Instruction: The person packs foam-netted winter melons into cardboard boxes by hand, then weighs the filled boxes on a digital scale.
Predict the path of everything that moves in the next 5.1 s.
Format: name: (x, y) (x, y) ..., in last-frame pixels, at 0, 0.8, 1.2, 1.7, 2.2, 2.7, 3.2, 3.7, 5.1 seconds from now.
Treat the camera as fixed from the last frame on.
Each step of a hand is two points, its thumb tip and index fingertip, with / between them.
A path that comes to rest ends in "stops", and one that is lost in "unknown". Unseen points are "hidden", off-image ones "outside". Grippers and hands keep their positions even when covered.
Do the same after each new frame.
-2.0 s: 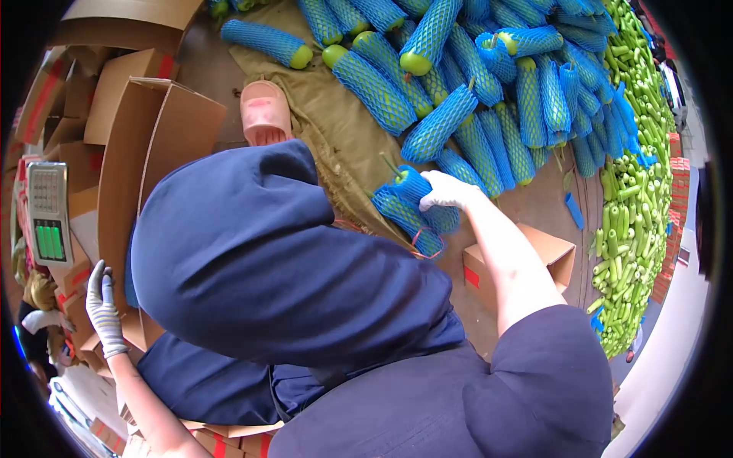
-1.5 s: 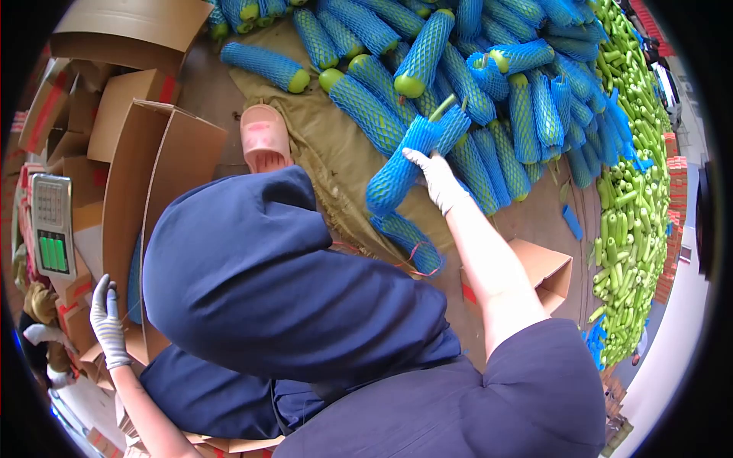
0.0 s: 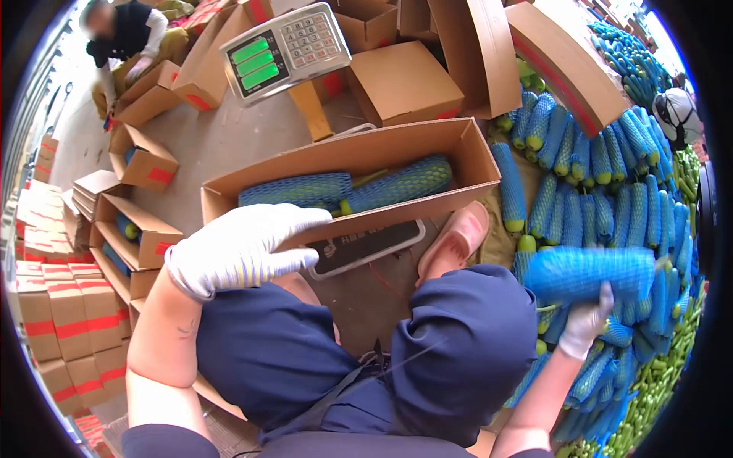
long open cardboard box: (349, 185) (349, 185) (337, 189) (333, 193) (333, 193) (338, 195) (343, 199) (342, 201) (213, 252)
blue-netted winter melon: (590, 275) (365, 195) (365, 195) (374, 202) (372, 175) (402, 200) (397, 199) (359, 204) (201, 243)
left hand: (311, 257)/(319, 214) (226, 307)/(243, 228) (210, 218)/(199, 184) (291, 231)/(295, 211) (267, 232)/(266, 211) (228, 210)/(205, 180) (223, 221)/(204, 200) (222, 220)/(205, 203) (204, 311)/(201, 308)
right hand: (605, 288)/(598, 258) (423, 121)/(428, 92) (478, 168)/(484, 134) (386, 203)/(365, 181) (407, 170)/(410, 160) (480, 134)/(492, 110) (401, 203)/(378, 166) (348, 207)/(317, 179) (319, 211)/(305, 193)

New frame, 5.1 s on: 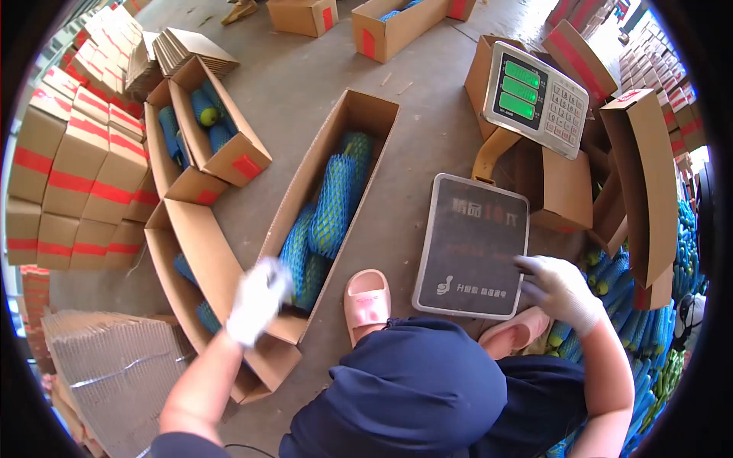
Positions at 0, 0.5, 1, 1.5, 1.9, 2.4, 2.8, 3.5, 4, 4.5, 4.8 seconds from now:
long open cardboard box: (326, 218) (294, 257) (244, 268) (256, 234) stops
long open cardboard box: (641, 183) (641, 183) (641, 183) (641, 183) (647, 197) (594, 302) (495, 272) (482, 281) (474, 265) stops
blue-netted winter melon: (582, 313) (582, 313) (582, 313) (582, 313) (582, 313) (582, 313) (582, 313) (576, 304) (636, 332) (502, 263) (430, 257)
blue-netted winter melon: hidden hidden hidden hidden hidden hidden (564, 406) (564, 406) (558, 408) (553, 409) (578, 399)
left hand: (291, 285)/(283, 276) (256, 279)/(250, 279) (221, 298)/(208, 282) (378, 278)/(378, 252) (328, 261)/(326, 241) (416, 222)/(422, 194) (498, 360)/(532, 305) (548, 316)/(547, 288) (650, 336)/(633, 318) (512, 295)/(521, 257) (432, 271)/(448, 242)
right hand: (524, 287)/(518, 261) (569, 337)/(571, 314) (579, 341)/(583, 316) (623, 284)/(645, 263) (650, 224)/(666, 210) (649, 329)/(651, 319) (561, 269)/(558, 255) (562, 319)/(575, 321) (612, 389)/(615, 381) (562, 399)/(553, 408) (582, 403)/(578, 399)

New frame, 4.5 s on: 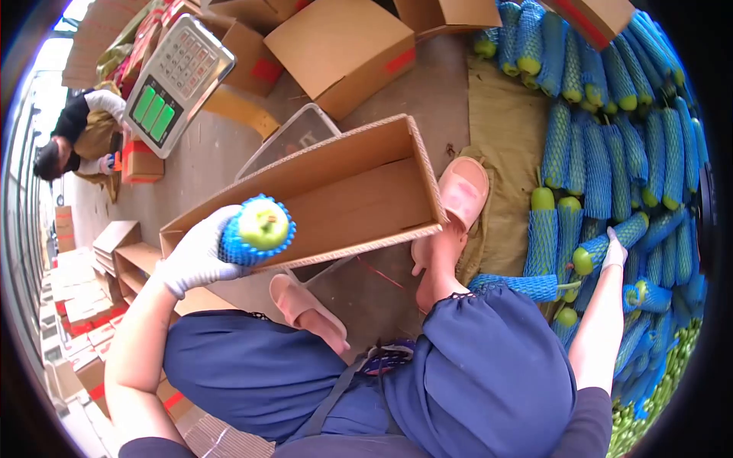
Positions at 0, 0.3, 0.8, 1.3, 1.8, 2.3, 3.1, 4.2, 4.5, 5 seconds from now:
blue-netted melon with long stem: (515, 287) (515, 287) hidden hidden hidden hidden hidden hidden hidden (511, 315)
blue-netted winter melon: (258, 230) (266, 249) (262, 242) (259, 236) (262, 240) (251, 241) stops
blue-netted winter melon: (610, 243) (614, 234) (221, 270) (331, 188) (345, 186) stops
blue-netted winter melon: (529, 40) (529, 40) (529, 40) (529, 40) (529, 40) (529, 32) (523, 61) (249, 218) stops
left hand: (250, 269)/(252, 216) (249, 272)/(257, 232) (254, 281)/(255, 247) (256, 256)/(257, 214) (253, 258)/(254, 214) (240, 241)/(248, 199) (214, 248)/(214, 199) (200, 404)/(190, 354) (210, 402)/(206, 351) (247, 342)/(254, 297)
right hand: (609, 226)/(611, 240) (622, 243)/(618, 231) (258, 291)/(221, 228) (346, 202)/(329, 173) (503, 74)/(517, 65) (508, 51)/(545, 53) (541, 78)/(531, 84) (246, 222)/(252, 193) (544, 263)/(568, 241) (507, 314)/(521, 306)

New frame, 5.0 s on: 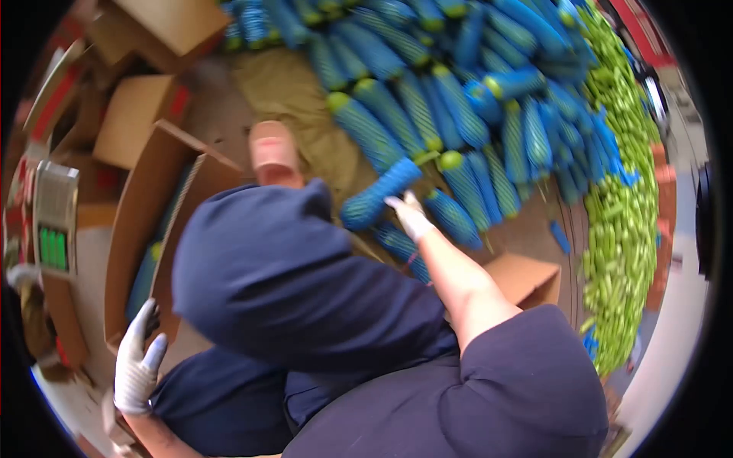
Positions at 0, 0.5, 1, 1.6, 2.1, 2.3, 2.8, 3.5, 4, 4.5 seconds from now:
blue-netted melon with long stem: (379, 194) (362, 176) (343, 158) stops
blue-netted winter melon: (145, 275) (145, 275) (145, 275) (145, 275) (145, 275) (145, 275) (145, 275) (145, 275) (153, 289) (123, 298)
blue-netted winter melon: (454, 219) (454, 219) (426, 221) (367, 206) (320, 119) (45, 273) (64, 345) (128, 272) (143, 253) (113, 266)
left hand: (163, 341)/(152, 305) (152, 321)/(146, 304) (132, 310)/(126, 288) (137, 332)/(128, 307) (125, 363)/(107, 332) (127, 368)/(107, 328) (71, 400)/(57, 361) (122, 372)/(100, 337) (169, 287)/(148, 246) (131, 316)/(95, 295)
right hand: (385, 199)/(398, 187) (416, 194)/(411, 186) (445, 194)/(445, 185) (379, 184)/(385, 190) (380, 53)/(320, 47) (78, 230)/(68, 201) (89, 197)/(81, 183) (168, 253)/(150, 241) (177, 245)/(160, 235) (119, 242)/(122, 219)

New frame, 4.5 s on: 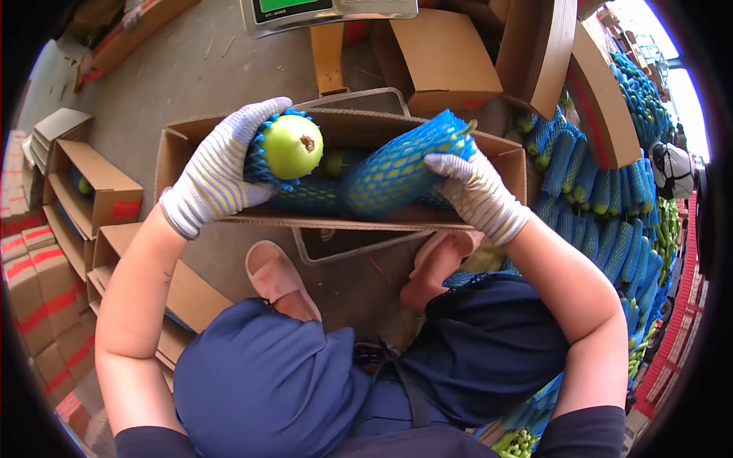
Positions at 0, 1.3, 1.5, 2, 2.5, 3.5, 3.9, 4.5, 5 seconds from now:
long open cardboard box: (341, 174) (296, 175) (267, 164) (189, 177) (118, 124) stops
blue-netted melon with long stem: (498, 292) (498, 292) (498, 292) (498, 292) (498, 292) (498, 292) (498, 292) (498, 292) (477, 278)
blue-netted winter melon: (284, 147) (265, 155) (265, 155) (265, 155) (265, 155) hidden hidden hidden hidden
blue-netted winter melon: (407, 166) (384, 211) (384, 211) (384, 211) (384, 211) hidden hidden hidden hidden
small blue-netted winter melon: (435, 360) (435, 360) (435, 360) (435, 360) (435, 360) (435, 360) (435, 360) (442, 355) (444, 382)
left hand: (277, 181)/(293, 106) (154, 162)/(161, 167) (135, 155)/(138, 155) (124, 177)/(115, 179) (232, 212)/(234, 195) unknown
right hand: (432, 160)/(425, 130) (480, 220)/(475, 220) (422, 229)/(421, 230) (232, 230)/(243, 233) (285, 223)/(282, 196) (511, 359)/(515, 350) (424, 382)/(424, 370) (451, 363)/(447, 356) (475, 268)/(472, 271)

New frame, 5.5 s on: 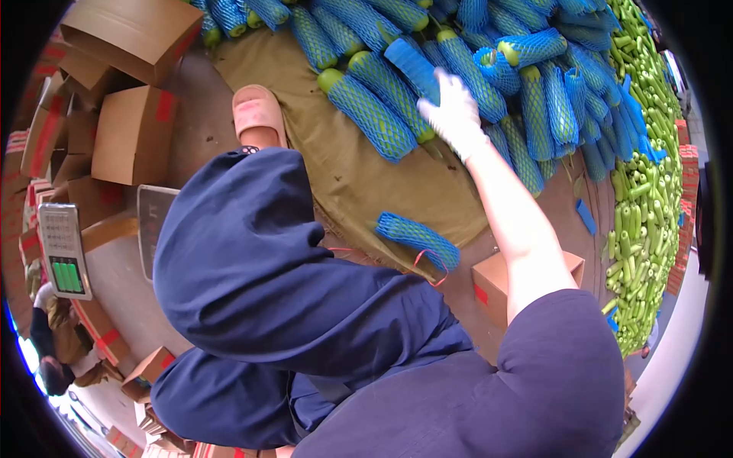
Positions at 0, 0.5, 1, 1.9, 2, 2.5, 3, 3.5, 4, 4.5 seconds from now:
long open cardboard box: (132, 37) (132, 37) (132, 37) (132, 37) (132, 37) (136, 25) outside (99, 35) (90, 207) (145, 272)
squarish cardboard box: (132, 135) (132, 135) (132, 135) (132, 135) (132, 135) (132, 135) (107, 122) (65, 89) stops
blue-netted melon with long stem: (421, 78) (416, 94) (416, 94) hidden hidden hidden hidden hidden hidden hidden
small blue-netted winter melon: (418, 240) (426, 201) (434, 78) hidden hidden hidden hidden hidden hidden hidden
right hand: (418, 112)/(434, 82) (422, 213)/(431, 185) (406, 154)/(412, 134) (180, 228)/(192, 236) (198, 218)/(212, 219) (154, 60)/(143, 63) unknown

